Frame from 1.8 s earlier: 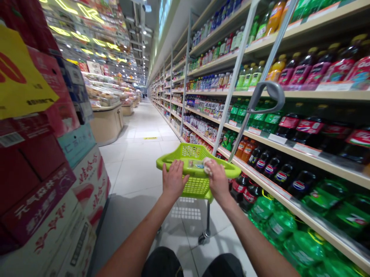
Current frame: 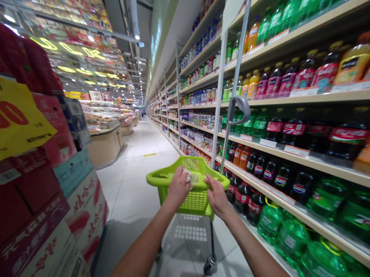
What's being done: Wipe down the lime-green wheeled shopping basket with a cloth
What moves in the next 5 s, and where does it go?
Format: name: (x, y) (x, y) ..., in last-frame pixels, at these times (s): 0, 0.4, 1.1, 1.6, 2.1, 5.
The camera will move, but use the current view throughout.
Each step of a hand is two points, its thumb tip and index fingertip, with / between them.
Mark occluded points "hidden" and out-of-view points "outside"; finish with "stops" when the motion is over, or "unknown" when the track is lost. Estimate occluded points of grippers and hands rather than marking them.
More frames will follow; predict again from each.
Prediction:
lime-green wheeled shopping basket: (188, 187) (187, 188) (189, 192) (192, 180) (184, 190) (195, 205)
patterned cream cloth: (188, 178) (202, 181) (172, 180) (187, 172) hidden hidden
left hand: (186, 182)/(189, 175) (196, 186)/(201, 177) (177, 180)/(180, 173) (189, 174)/(194, 174) unknown
right hand: (209, 190)/(205, 175) (209, 191)/(206, 175) (213, 192)/(209, 176) (208, 192)/(206, 174) (217, 193)/(215, 175) outside

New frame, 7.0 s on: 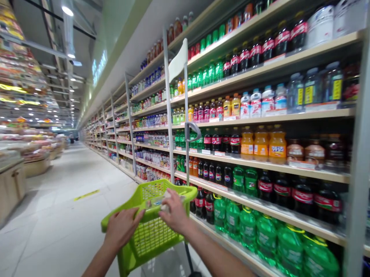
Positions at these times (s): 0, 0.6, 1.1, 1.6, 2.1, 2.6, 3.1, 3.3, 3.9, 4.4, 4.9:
lime-green wheeled shopping basket: (151, 221) (149, 228) (141, 240) (141, 240) (141, 240) (141, 240) (141, 240) (141, 240) (142, 232) (146, 234) (148, 233)
patterned cream cloth: (166, 202) (169, 204) (170, 203) (186, 220) (183, 226) (183, 239) (174, 242) (172, 236) (149, 206) (168, 205) (190, 193)
left hand: (143, 213)/(141, 216) (135, 220)/(133, 220) (162, 206)/(163, 199) (191, 222)/(190, 214) (173, 211)/(172, 204) (162, 229)/(162, 231) (173, 227)/(173, 235) (164, 217)/(167, 215) (139, 222)/(141, 210) stops
right hand: (163, 215)/(161, 205) (175, 210)/(165, 203) (185, 189)/(181, 186) (185, 186)/(181, 186) (198, 195)/(197, 201) (209, 200)/(206, 206) (183, 230)/(183, 226) (177, 212)/(176, 208) (143, 226)/(141, 209) (172, 210)/(167, 200) (189, 203)/(184, 192)

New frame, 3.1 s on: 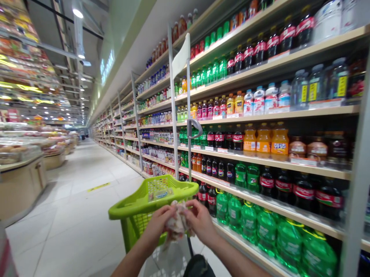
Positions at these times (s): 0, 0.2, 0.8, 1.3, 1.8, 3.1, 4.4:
patterned cream cloth: (177, 221) (175, 216) (155, 194) (172, 194) (191, 184) (162, 197) (165, 194)
left hand: (176, 209)/(176, 216) (169, 200)/(171, 200) (146, 206)/(148, 197) (150, 206)/(150, 196) (149, 207)/(149, 197) (165, 201)/(162, 193) (166, 198)/(170, 193)
right hand: (185, 212)/(185, 209) (180, 198)/(179, 195) (151, 210)/(149, 196) (175, 198)/(171, 189) (191, 193)/(186, 184) (184, 197)/(179, 185) (182, 200)/(177, 187)

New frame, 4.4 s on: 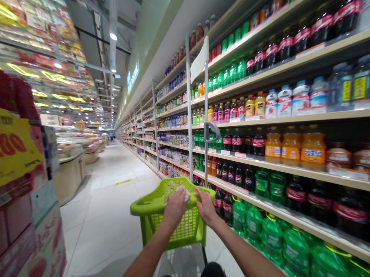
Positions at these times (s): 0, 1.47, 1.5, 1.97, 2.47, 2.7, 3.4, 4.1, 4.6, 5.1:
lime-green wheeled shopping basket: (173, 209) (176, 207) (176, 207) (175, 217) (175, 218) (176, 217) stops
patterned cream cloth: (182, 193) (189, 206) (189, 206) (194, 207) (188, 211) (188, 210) (151, 218) (235, 179) (228, 186) (228, 186)
left hand: (184, 197)/(187, 193) (186, 204)/(190, 201) (185, 204)/(188, 201) (191, 207)/(194, 202) (187, 213)/(191, 205) (185, 212)/(189, 205) (150, 217)/(155, 216) (174, 220)/(174, 206) (174, 227)/(175, 210) (175, 229)/(176, 210)
right hand: (199, 201)/(194, 187) (201, 191)/(196, 192) (203, 191)/(198, 192) (219, 196)/(214, 201) (223, 194)/(221, 199) (224, 191)/(222, 194) (224, 189)/(220, 186) (233, 184)/(231, 177) (227, 195)/(225, 188) (227, 195)/(224, 188)

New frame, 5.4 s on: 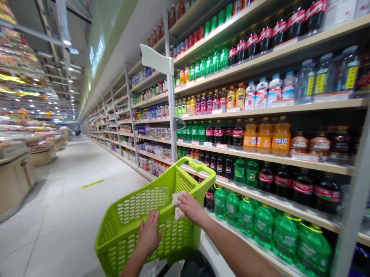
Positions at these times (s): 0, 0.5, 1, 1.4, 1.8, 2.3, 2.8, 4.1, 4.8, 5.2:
patterned cream cloth: (178, 205) (169, 210) (170, 209) (171, 208) (189, 197) (177, 205) (140, 225) (151, 221) (150, 210) (187, 186)
left hand: (155, 235)/(157, 212) (156, 237)/(159, 213) (158, 228)/(158, 208) (168, 205)/(169, 201) (183, 202)/(186, 195) (167, 212)/(173, 201) (135, 229)/(142, 217) (144, 225)/(151, 214) (148, 214)/(153, 207) (160, 213)/(161, 203)

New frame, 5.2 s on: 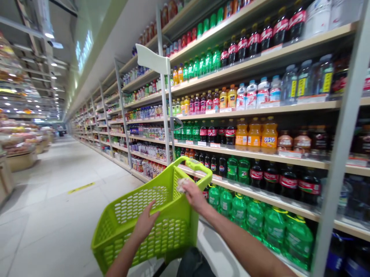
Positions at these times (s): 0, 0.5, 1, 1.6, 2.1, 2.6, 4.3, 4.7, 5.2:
patterned cream cloth: (182, 185) (179, 192) (192, 204) (190, 189) (178, 193) (164, 202) (144, 228) (196, 178) (189, 203)
left hand: (155, 214)/(156, 205) (136, 242)/(140, 218) (138, 240)/(141, 218) (138, 241)/(141, 218) (131, 246)/(140, 219) (105, 257)/(112, 232) (148, 226)/(150, 224) (141, 226)/(141, 210) (130, 242)/(135, 220)
right hand: (189, 193)/(181, 186) (182, 198)/(174, 196) (195, 202)/(190, 198) (195, 197)/(191, 187) (180, 196)/(172, 193) (163, 208)/(157, 205) (146, 234)/(143, 225) (198, 187)/(193, 177) (196, 202)/(189, 194)

